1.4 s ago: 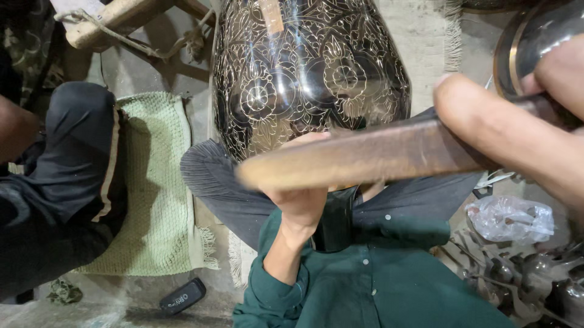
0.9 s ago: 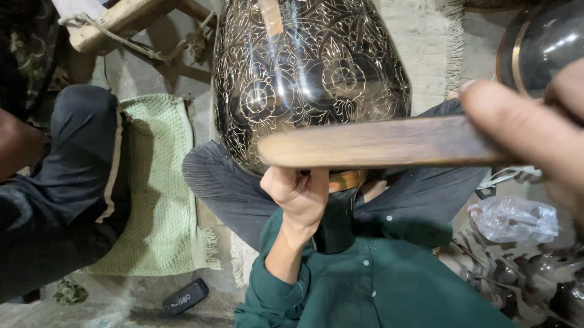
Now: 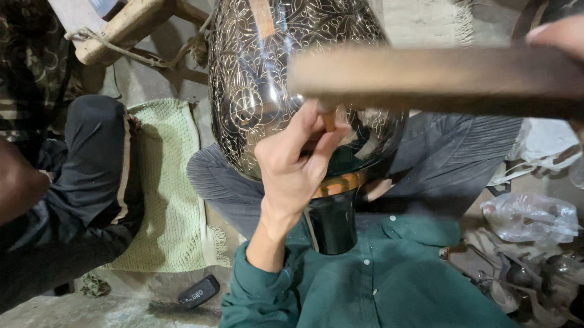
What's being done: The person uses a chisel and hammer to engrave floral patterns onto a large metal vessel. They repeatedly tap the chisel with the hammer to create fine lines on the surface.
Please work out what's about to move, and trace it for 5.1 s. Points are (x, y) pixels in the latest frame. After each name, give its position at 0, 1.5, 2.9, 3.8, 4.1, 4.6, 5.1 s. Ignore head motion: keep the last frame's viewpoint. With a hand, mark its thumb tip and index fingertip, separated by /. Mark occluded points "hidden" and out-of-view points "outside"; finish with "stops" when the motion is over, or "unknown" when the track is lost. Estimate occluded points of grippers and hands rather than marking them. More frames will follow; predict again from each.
flat wooden mallet stick: (447, 79) (496, 141) (452, 86) (430, 58) (386, 80) (415, 60) (433, 35)
orange-handled chisel: (328, 120) (377, 119) (302, 108) (308, 111) (291, 143) (292, 135) (311, 110)
left hand: (338, 128)/(327, 100) (367, 142)/(387, 108) (318, 113)/(295, 86) (317, 122)/(300, 91) (308, 135)/(286, 137) (313, 129)/(281, 118) (323, 120)/(307, 92)
right hand: (522, 88)/(513, 45) (487, 171)/(515, 145) (515, 106)/(489, 61) (491, 81)/(469, 36) (488, 80)/(469, 36) (488, 73)/(476, 28) (492, 94)/(488, 53)

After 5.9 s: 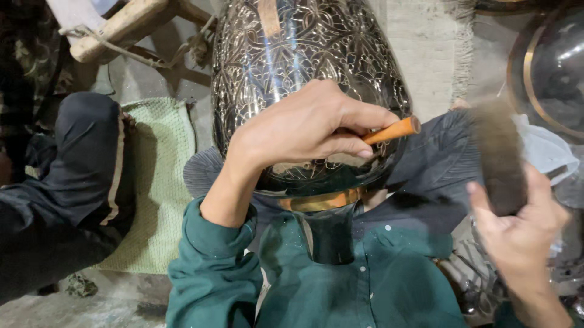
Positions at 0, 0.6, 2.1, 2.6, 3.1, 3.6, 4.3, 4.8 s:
flat wooden mallet stick: (500, 164) (485, 153) (543, 58) (467, 91) (425, 114) (446, 78) (448, 85) (438, 96)
orange-handled chisel: (388, 133) (384, 123) (335, 94) (299, 133) (308, 127) (317, 120) (324, 124) (316, 131)
left hand: (378, 159)/(404, 124) (372, 150)/(390, 119) (341, 119)/(337, 64) (320, 134)/(290, 114) (315, 141)/(291, 130) (330, 129)/(317, 116) (333, 132)/(327, 115) (327, 137)/(316, 134)
right hand: (470, 185)/(501, 164) (479, 182)/(506, 160) (508, 128)/(495, 80) (520, 134)/(488, 87) (497, 99)/(489, 41) (498, 103)/(491, 47) (494, 118)/(490, 58) (501, 127)/(501, 64)

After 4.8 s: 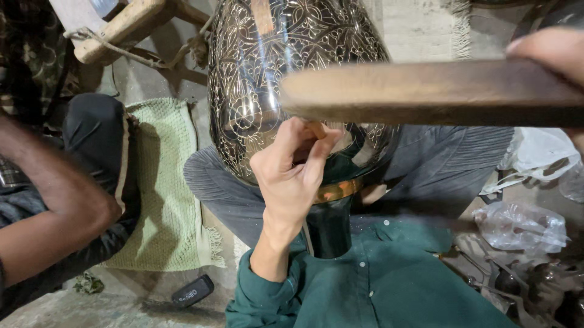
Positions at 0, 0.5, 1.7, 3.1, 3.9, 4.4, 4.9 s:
flat wooden mallet stick: (438, 93) (449, 105) (541, 81) (406, 136) (535, 171) (455, 170) (493, 130)
orange-handled chisel: (317, 129) (317, 128) (338, 136) hidden (372, 149) (345, 122) (360, 130)
left hand: (328, 135)/(316, 132) (331, 135)/(312, 113) (338, 153)/(348, 124) (311, 159)/(304, 158) (362, 165)/(386, 144) (347, 144)/(359, 94) (357, 152)/(369, 110)
right hand: (501, 123)/(500, 61) (492, 141)/(491, 77) (507, 143)/(524, 107) (504, 120)/(517, 80) (496, 204)/(521, 194) (455, 206)/(474, 171) (489, 176)/(490, 150)

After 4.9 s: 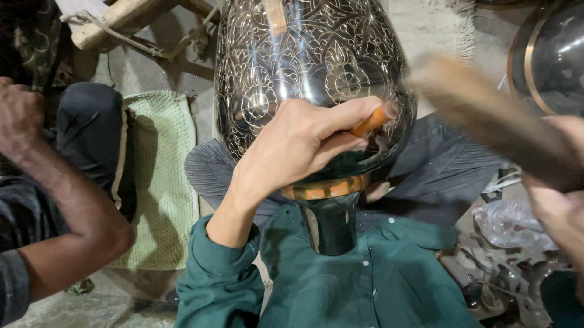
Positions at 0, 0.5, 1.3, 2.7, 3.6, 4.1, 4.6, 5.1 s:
flat wooden mallet stick: (502, 126) (497, 147) (505, 165) (454, 138) (485, 97) (498, 161) (468, 181) (446, 133)
orange-handled chisel: (370, 121) (367, 120) (382, 137) (405, 76) (415, 80) (446, 104) (441, 129) (211, 24)
left hand: (366, 144)/(381, 100) (365, 144)/(386, 103) (368, 155)/(398, 126) (405, 105)/(426, 43) (411, 106)/(425, 57) (428, 128)/(465, 92) (418, 144)/(458, 129) (220, 44)/(222, 27)
right hand: (496, 172)/(498, 146) (507, 177)/(523, 146) (480, 183)/(504, 157) (472, 177)/(482, 136) (506, 141)/(510, 121) (492, 176)/(515, 161) (453, 201)/(478, 185) (426, 150)/(426, 141)

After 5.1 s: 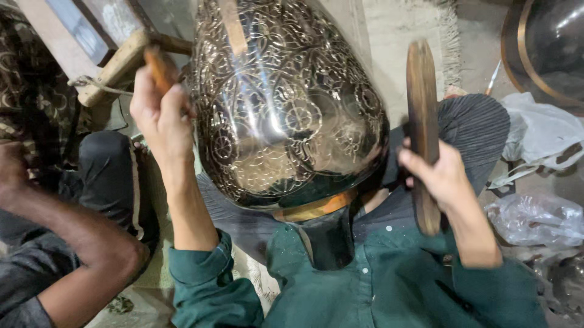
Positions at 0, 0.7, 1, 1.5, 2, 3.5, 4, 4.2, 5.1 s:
flat wooden mallet stick: (423, 137) (387, 91) (384, 96) (420, 142) (418, 165) (423, 157) (421, 155) (421, 155) (426, 154)
orange-handled chisel: (162, 73) (186, 136) (184, 134) (144, 174) (187, 173) (172, 191) (179, 195) (193, 192) (286, 174)
large engraved dark metal vase: (290, 111) (272, 120) (268, 117) (260, 106) (269, 108) (296, 107) (301, 99) stops
left hand: (174, 89)/(174, 73) (193, 143)/(202, 142) (188, 135)/(197, 140) (153, 174)/(155, 167) (192, 171)/(189, 171) (188, 185)/(178, 186) (192, 194)/(184, 191) (252, 225)/(248, 217) (293, 187)/(292, 167)
right hand: (404, 156)/(406, 146) (378, 105)/(381, 106) (372, 110)/(376, 111) (397, 154)/(405, 143) (394, 157)/(410, 144) (401, 162)/(422, 150) (401, 162)/(422, 150) (401, 161)/(423, 151) (405, 160)/(427, 152)

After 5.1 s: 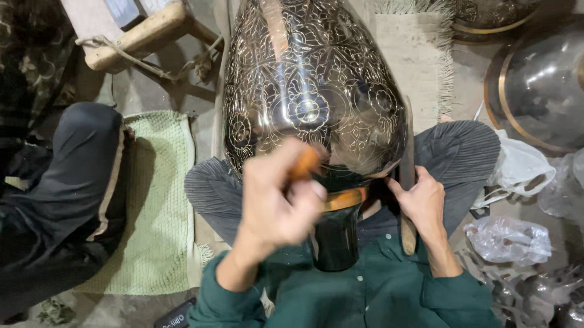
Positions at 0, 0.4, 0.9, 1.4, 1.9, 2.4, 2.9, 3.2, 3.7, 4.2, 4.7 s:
flat wooden mallet stick: (408, 178) (442, 169) (431, 156) (523, 176) (463, 147) (455, 60) (438, 91) (457, 60) (475, 48) (464, 100) (433, 160)
orange-handled chisel: (304, 165) (322, 97) (387, 115) (402, 137) (392, 122) (342, 117) (340, 102) (347, 101) (356, 100) (365, 103) (392, 127)
large engraved dark metal vase: (315, 109) (327, 102) stops
left hand: (309, 178)/(310, 160) (335, 123)/(333, 98) (380, 139)/(401, 98) (386, 157)/(417, 132) (384, 141)/(405, 105) (347, 130)/(341, 98) (350, 119)/(337, 81) (357, 121)/(350, 81) (360, 123)/(358, 76) (367, 125)/(371, 80) (383, 149)/(412, 108)
right hand: (390, 180)/(409, 176) (417, 189)/(421, 180) (429, 182)/(447, 156) (458, 174)/(484, 160) (473, 166)/(492, 131) (499, 110)/(468, 44) (489, 111)/(453, 65) (480, 100)/(477, 39) (510, 116)/(470, 70) (505, 125)/(488, 82) (442, 190)/(454, 155)

